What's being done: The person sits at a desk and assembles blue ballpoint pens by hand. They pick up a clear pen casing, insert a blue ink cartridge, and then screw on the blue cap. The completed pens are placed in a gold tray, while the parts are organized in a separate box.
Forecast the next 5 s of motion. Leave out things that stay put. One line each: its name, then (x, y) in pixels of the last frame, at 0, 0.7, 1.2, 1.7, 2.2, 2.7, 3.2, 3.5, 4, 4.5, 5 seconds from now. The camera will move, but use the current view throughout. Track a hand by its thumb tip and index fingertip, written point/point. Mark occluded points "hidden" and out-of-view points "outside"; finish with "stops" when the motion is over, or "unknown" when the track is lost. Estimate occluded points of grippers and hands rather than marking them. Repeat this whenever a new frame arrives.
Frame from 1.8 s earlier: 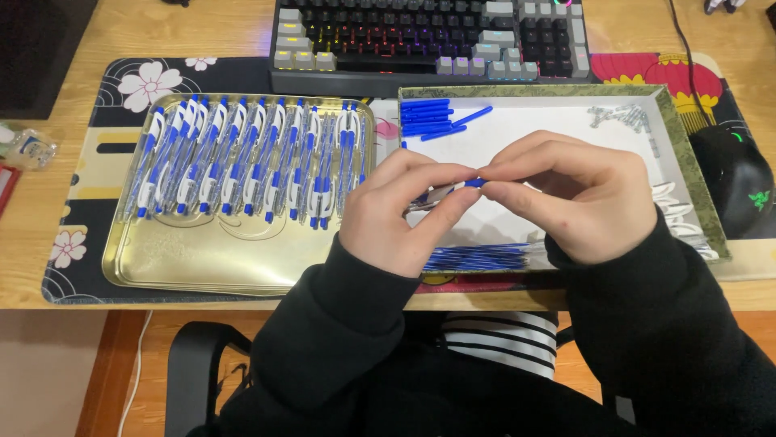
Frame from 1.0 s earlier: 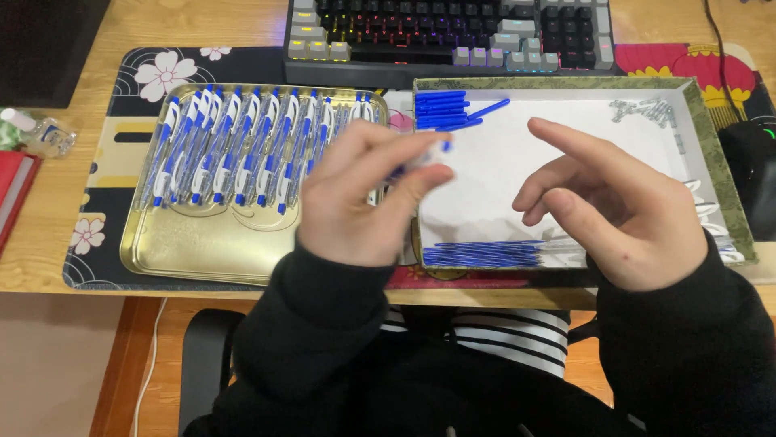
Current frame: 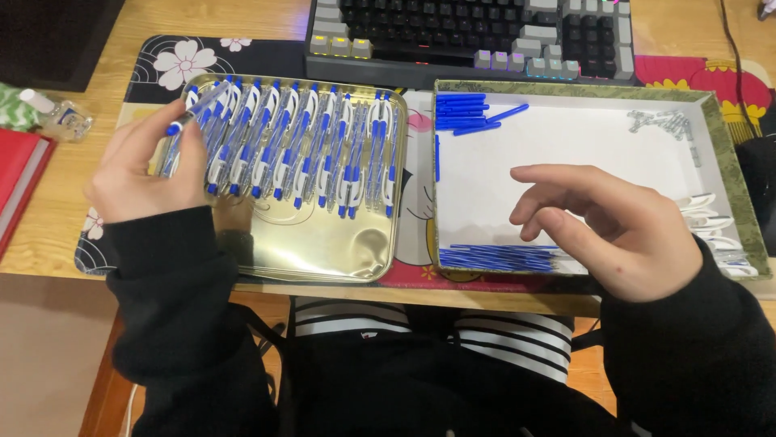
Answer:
assembled blue ballpoint pen: (200, 107) (230, 141) (241, 134) (241, 135) (239, 136) (239, 145) stops
clear pen casing with white clip: hidden hidden hidden hidden hidden (612, 241) (623, 235) (617, 216) (571, 191) (512, 193) (507, 200)
left hand: (188, 124)/(184, 105) (226, 163)/(215, 140) (240, 171)/(222, 151) (224, 162)/(220, 152) (221, 166)/(212, 159) (217, 159)/(214, 156) (237, 144)/(237, 140) (326, 146)/(325, 138) (591, 217)/(590, 155) (515, 207)/(524, 176) (504, 211)/(516, 185)
right hand: (546, 212)/(517, 177) (536, 226)/(506, 208) (536, 226)/(506, 208) (533, 230)/(504, 212) (534, 234)/(503, 215) (578, 255)/(565, 240) (591, 241)/(578, 235) (586, 222)/(571, 211) (648, 180)/(641, 148) (596, 180)/(619, 148) (598, 176)/(641, 148)

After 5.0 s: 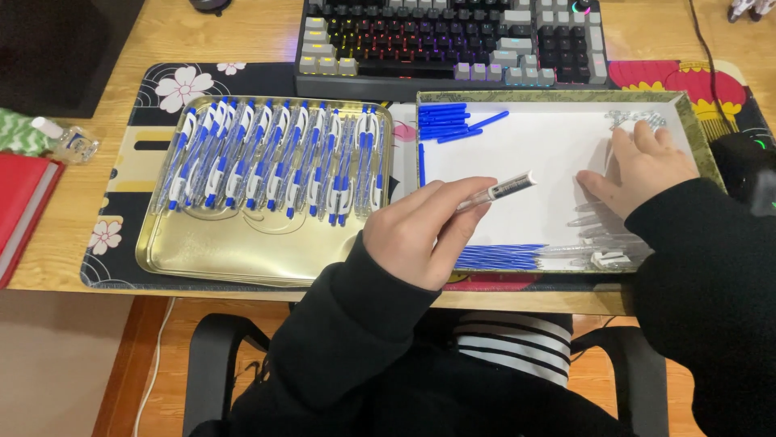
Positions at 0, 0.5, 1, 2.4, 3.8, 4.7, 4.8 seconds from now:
left hand: (478, 208)/(488, 184) (476, 212)/(484, 190) (482, 214)/(490, 194) (477, 211)/(493, 191) (476, 214)/(492, 193) stops
right hand: (581, 176)/(621, 148) (597, 180)/(632, 165) (617, 160)/(658, 179) (628, 152)/(654, 158) (623, 157)/(651, 155) stops

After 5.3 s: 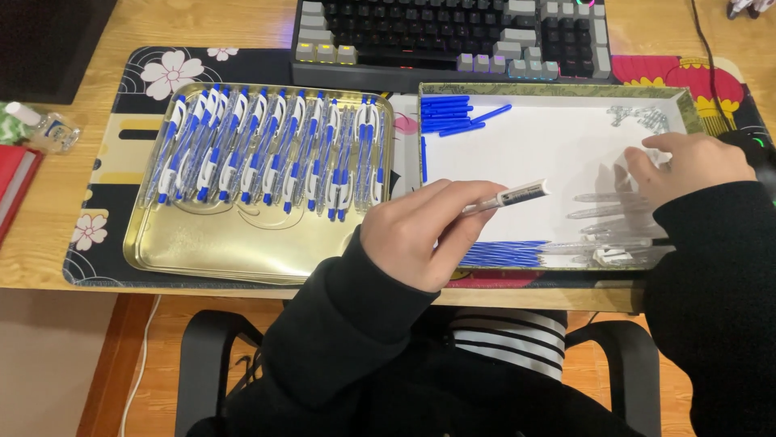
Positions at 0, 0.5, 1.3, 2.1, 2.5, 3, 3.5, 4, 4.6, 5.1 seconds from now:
clear pen casing with white clip: (490, 202) (490, 201) (511, 210) (492, 203) (491, 203) (512, 234) (490, 237) (461, 199) (440, 192) (452, 191)
small metal spring: hidden hidden (572, 202) (549, 187) (542, 192) hidden hidden hidden hidden hidden
thin blue ink cartridge: hidden hidden hidden hidden hidden hidden (490, 251) (500, 215) (527, 197) (516, 197)
left hand: (483, 209)/(499, 191) (505, 230)/(501, 187) (517, 219)/(529, 198) (494, 209)/(503, 188) (492, 207)/(503, 192) (524, 250)/(527, 223) (504, 251)/(509, 226) (479, 213)/(482, 181) (473, 203)/(464, 193) (498, 208)/(467, 189)
right hand: (632, 149)/(647, 149) (636, 168)/(631, 171) (578, 212)/(575, 202) (554, 193)/(549, 178) (543, 196)/(538, 176) (566, 195)/(541, 198) (497, 244)/(504, 228) (508, 221)/(504, 214) (538, 205)/(517, 192) (515, 203)/(507, 195)

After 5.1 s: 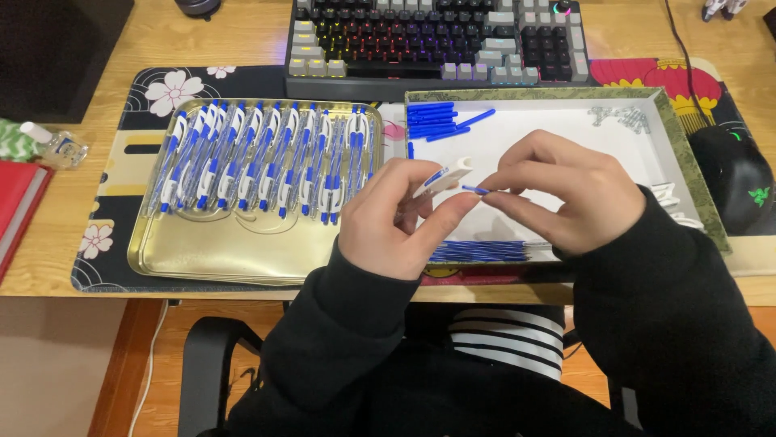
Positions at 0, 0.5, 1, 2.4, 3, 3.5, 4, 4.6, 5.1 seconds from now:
clear pen casing with white clip: (428, 187) (446, 203) (438, 209) (392, 202) (395, 199) (408, 199) (429, 203) (426, 199) (423, 200)
thin blue ink cartridge: (491, 192) (584, 136) (585, 143) hidden hidden hidden hidden hidden hidden
blue pen cap: (449, 134) (449, 134) (449, 134) (443, 137) (462, 154) (493, 160) (521, 150) (502, 163) (504, 172)
left hand: (470, 200)/(443, 185) (472, 199)/(489, 173) (475, 200)/(481, 194) (430, 192)/(431, 184) (430, 190)/(431, 181) (445, 191)/(446, 182) (465, 196)/(465, 186) (464, 185)/(465, 179) (461, 186)/(464, 178)
right hand: (490, 197)/(482, 190) (635, 106)/(637, 97) (630, 117)/(634, 111) (450, 187)/(452, 147) (471, 160)/(473, 158) (501, 173)/(488, 143) (503, 152)/(489, 149) (481, 181)/(480, 171) (484, 184)/(469, 179)

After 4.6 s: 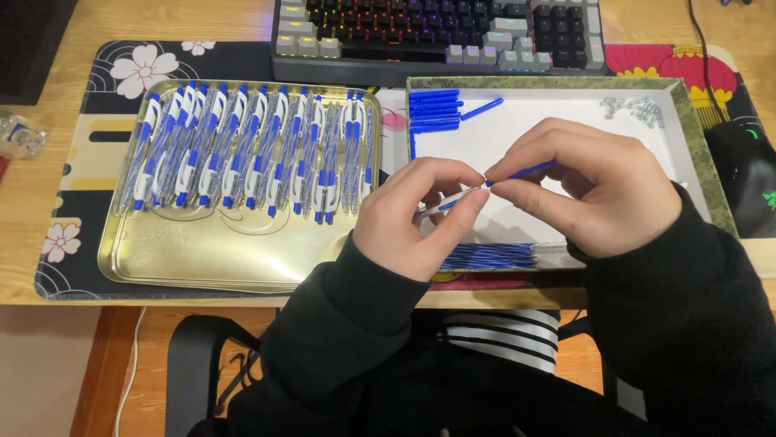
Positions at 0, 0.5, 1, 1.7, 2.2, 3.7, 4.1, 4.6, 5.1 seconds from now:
clear pen casing with white clip: (434, 209) (431, 210) (454, 227) (462, 230) (476, 220) (187, 142) (219, 130) (197, 155) (197, 155)
blue pen cap: (523, 172) (525, 183) (541, 191) (526, 201) (511, 195) hidden hidden hidden hidden
left hand: (478, 195)/(479, 187) (475, 196)/(477, 187) (498, 213)/(496, 199) (506, 215)/(513, 200) (529, 208)/(516, 183) (230, 130)/(222, 119) (240, 123)/(224, 116) (342, 154)/(341, 146) (408, 179)/(411, 168)
right hand: (496, 190)/(495, 179) (501, 194)/(484, 188) (529, 205)/(517, 188) (549, 196)/(557, 192) (537, 243)/(523, 175) (570, 243)/(553, 183) (637, 196)/(611, 172) (601, 215)/(590, 202) (614, 211)/(600, 202)

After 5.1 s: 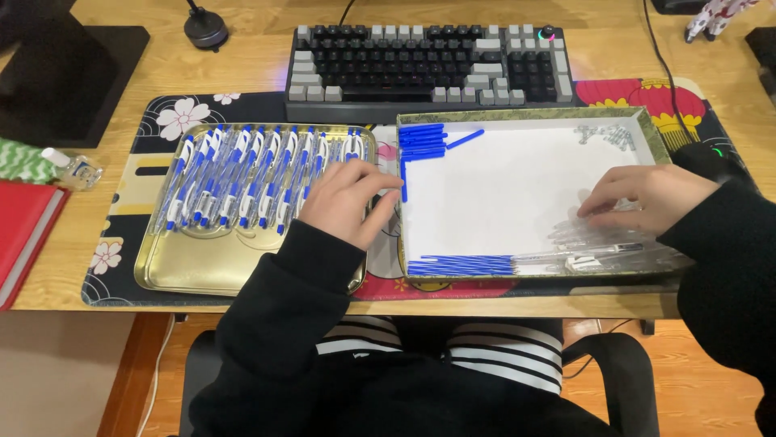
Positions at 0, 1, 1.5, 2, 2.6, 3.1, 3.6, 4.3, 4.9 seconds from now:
clear pen casing with white clip: (612, 215) (592, 191) (519, 165) (481, 169) (462, 209) (461, 211) (463, 217) (420, 229) (414, 241)
left hand: (394, 194)/(398, 186) (420, 202)/(432, 195) (473, 215)/(472, 188) (417, 192)/(419, 179) (420, 196)/(423, 188) (422, 201)/(425, 189) (425, 200)/(430, 191) (409, 190)/(408, 194) (428, 205)/(425, 203)
right hand: (594, 224)/(582, 217) (578, 200)/(569, 191) (553, 148)/(554, 147) (542, 179)/(568, 151) (568, 164)/(575, 155) (590, 142)/(584, 142) (598, 130)/(594, 128) (621, 136)/(629, 137) (595, 140)/(593, 136)

